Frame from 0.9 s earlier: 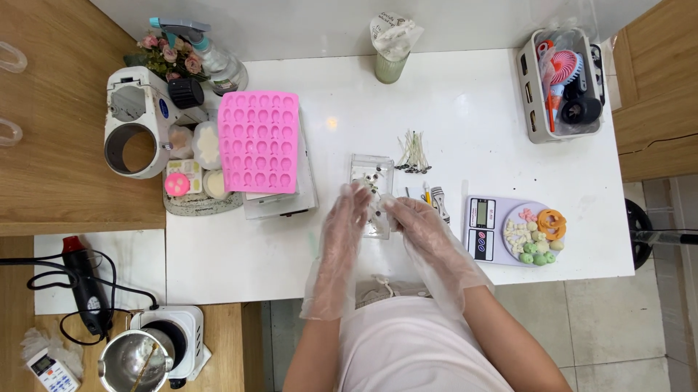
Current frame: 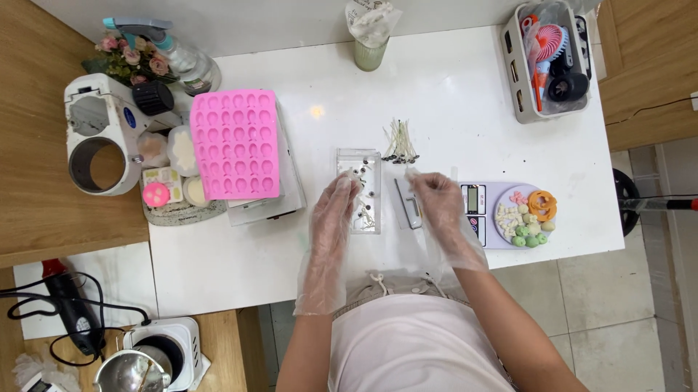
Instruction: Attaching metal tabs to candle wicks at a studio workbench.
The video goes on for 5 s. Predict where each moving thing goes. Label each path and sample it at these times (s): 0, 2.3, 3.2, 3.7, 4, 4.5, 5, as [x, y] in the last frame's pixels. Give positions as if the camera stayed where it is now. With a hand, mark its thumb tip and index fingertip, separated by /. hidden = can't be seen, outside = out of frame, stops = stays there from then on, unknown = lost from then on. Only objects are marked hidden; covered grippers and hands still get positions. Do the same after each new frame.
white candle wick with metal tab: hidden hidden [371, 209] [375, 204] [389, 206] [411, 155] [407, 155]
left hand: [343, 186]/[348, 177] [394, 97]/[383, 96] [369, 203]/[371, 203] [368, 192]/[376, 192] [352, 179]/[356, 178] [366, 196]/[366, 192] [344, 203]/[344, 197]
right hand: [410, 179]/[412, 185] [362, 255]/[364, 245] [371, 221]/[376, 226] [377, 211]/[379, 221] [392, 210]/[396, 218] [413, 152]/[417, 159] [409, 164]/[421, 158]

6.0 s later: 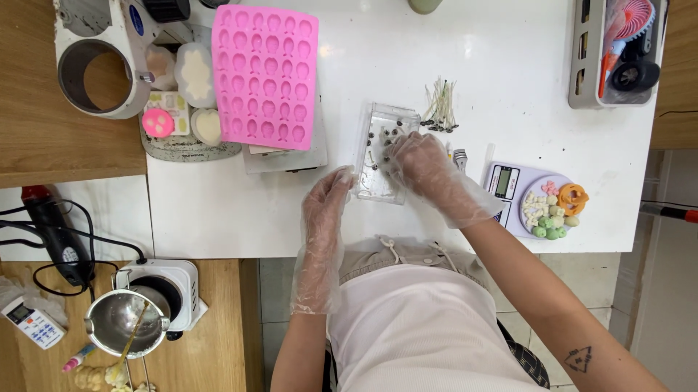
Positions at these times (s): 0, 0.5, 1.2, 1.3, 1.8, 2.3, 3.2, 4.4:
white candle wick with metal tab: hidden hidden [395, 178] [397, 182] [414, 192] [423, 184] [439, 168] [475, 172]
left hand: [346, 177]/[347, 170] [344, 180]/[345, 174] [388, 179]/[396, 177] [394, 181]/[398, 176] [403, 191]/[405, 186] [488, 256]/[470, 255] [425, 168]/[432, 165] [467, 168]/[467, 167]
right hand: [398, 151]/[400, 153] [380, 164]/[394, 164] [405, 182]/[400, 183] [403, 185]/[396, 186] [432, 160]/[426, 146] [492, 139]/[483, 137] [455, 167]/[439, 180] [480, 176]/[469, 186]

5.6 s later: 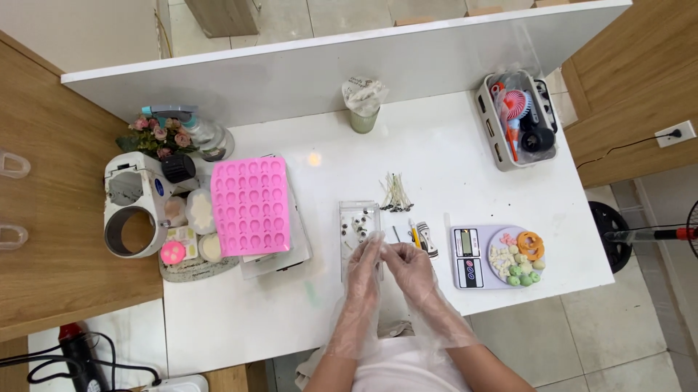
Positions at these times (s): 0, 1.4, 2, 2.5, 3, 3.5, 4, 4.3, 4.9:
white candle wick with metal tab: [382, 244] [398, 233] [401, 197] hidden hidden hidden hidden hidden hidden
left hand: [378, 241]/[382, 237] [344, 244]/[348, 239] [315, 277]/[319, 270] [290, 263]/[301, 257] [277, 285]/[287, 275] [343, 257]/[355, 251] [346, 251]/[356, 248] [353, 247]/[357, 244] [356, 248]/[362, 242]
right hand: [384, 248]/[381, 256] [401, 234]/[404, 242] [402, 192]/[408, 201] [379, 218]/[384, 221] [354, 241]/[361, 237] [357, 262]/[356, 266] [365, 250]/[359, 258] [364, 247]/[360, 263] [371, 248]/[372, 255]

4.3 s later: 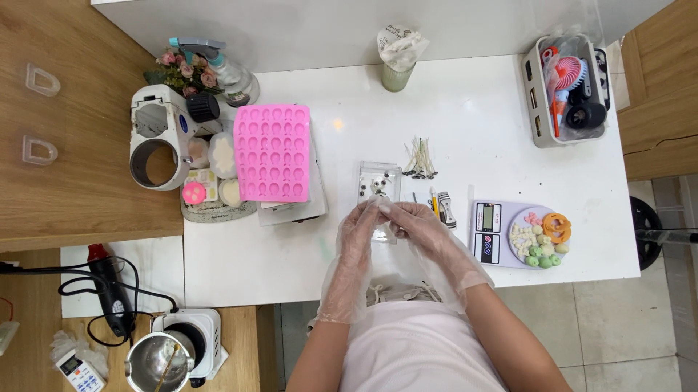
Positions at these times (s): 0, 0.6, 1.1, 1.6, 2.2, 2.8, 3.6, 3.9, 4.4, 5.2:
white candle wick with metal tab: [381, 206] [383, 208] [385, 209] [390, 209] [384, 213] [372, 220] [381, 222] [394, 218] [440, 159] [440, 152]
left hand: [375, 204]/[379, 202] [377, 207]/[383, 202] [378, 211]/[381, 204] [385, 207]/[392, 206] [376, 212]/[385, 219] [366, 215]/[377, 216] [375, 220]/[379, 216] [386, 214]/[391, 215] [381, 201]/[384, 196] [361, 194]/[372, 191]
right hand: [386, 205]/[380, 222] [392, 207]/[392, 215] [392, 212]/[390, 221] [396, 211]/[396, 221] [393, 215]/[393, 226] [383, 219]/[379, 224] [393, 221]/[388, 225] [396, 219]/[393, 228] [443, 155]/[445, 163] [445, 147]/[445, 175]

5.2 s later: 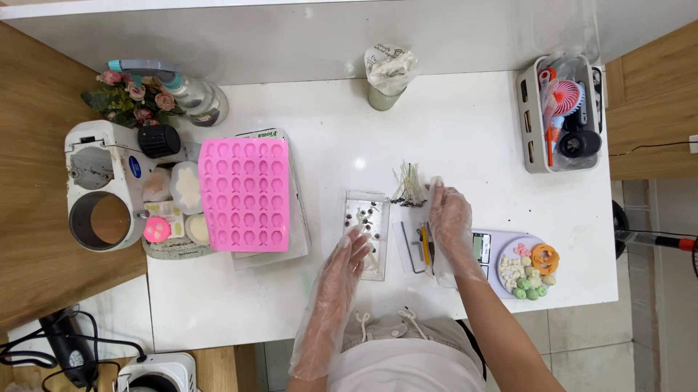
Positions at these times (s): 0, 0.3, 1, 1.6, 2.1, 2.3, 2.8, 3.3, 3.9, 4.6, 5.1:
white candle wick with metal tab: hidden hidden hidden hidden [365, 263] [366, 273] [380, 262] [394, 257] [388, 264] [425, 204] [414, 202]
left hand: [345, 244]/[357, 232] [337, 250]/[349, 237] [295, 284]/[307, 264] [291, 312]/[301, 294] [333, 303]/[337, 284] [361, 284]/[363, 269] [373, 264]/[374, 254] [384, 256]/[386, 249] [374, 257]/[375, 251] [366, 255]/[366, 247] [363, 249]/[360, 240]
right hand: [435, 184]/[434, 213] [440, 183]/[427, 203] [386, 245]/[389, 229] [360, 245]/[372, 249] [372, 262]/[370, 258] [375, 277]/[371, 276] [380, 271]/[378, 276] [400, 261]/[394, 263] [394, 269]/[395, 273] [427, 201]/[428, 208] [418, 199]/[420, 207]

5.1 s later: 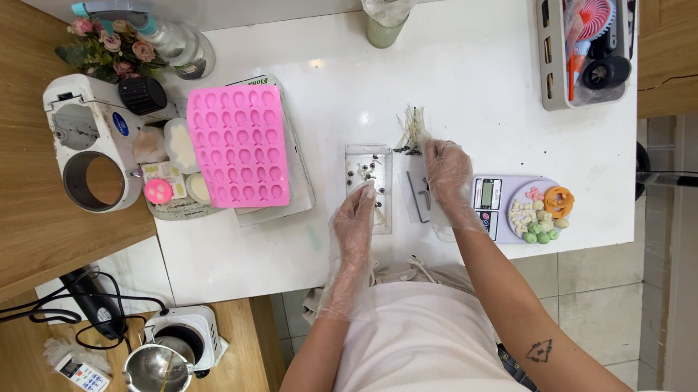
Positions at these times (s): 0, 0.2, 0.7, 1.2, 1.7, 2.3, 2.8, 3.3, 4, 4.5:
white candle wick with metal tab: hidden hidden hidden [370, 213] [386, 222] [379, 217] [390, 212] [432, 159] [433, 153] hidden
left hand: [371, 194]/[368, 185] [361, 196]/[361, 188] [316, 215]/[321, 202] [334, 233]/[336, 220] [380, 222]/[377, 212] [373, 214]/[373, 208] [384, 205]/[385, 201] [354, 202]/[354, 195] [341, 208]/[344, 201] [335, 207]/[340, 200]
right hand: [429, 141]/[430, 150] [444, 136]/[441, 154] [367, 213]/[387, 209] [376, 215]/[378, 208] [388, 228]/[388, 229] [384, 227]/[387, 225] [395, 224]/[396, 224] [433, 158]/[434, 160] [439, 153]/[441, 159] [390, 201]/[385, 193]

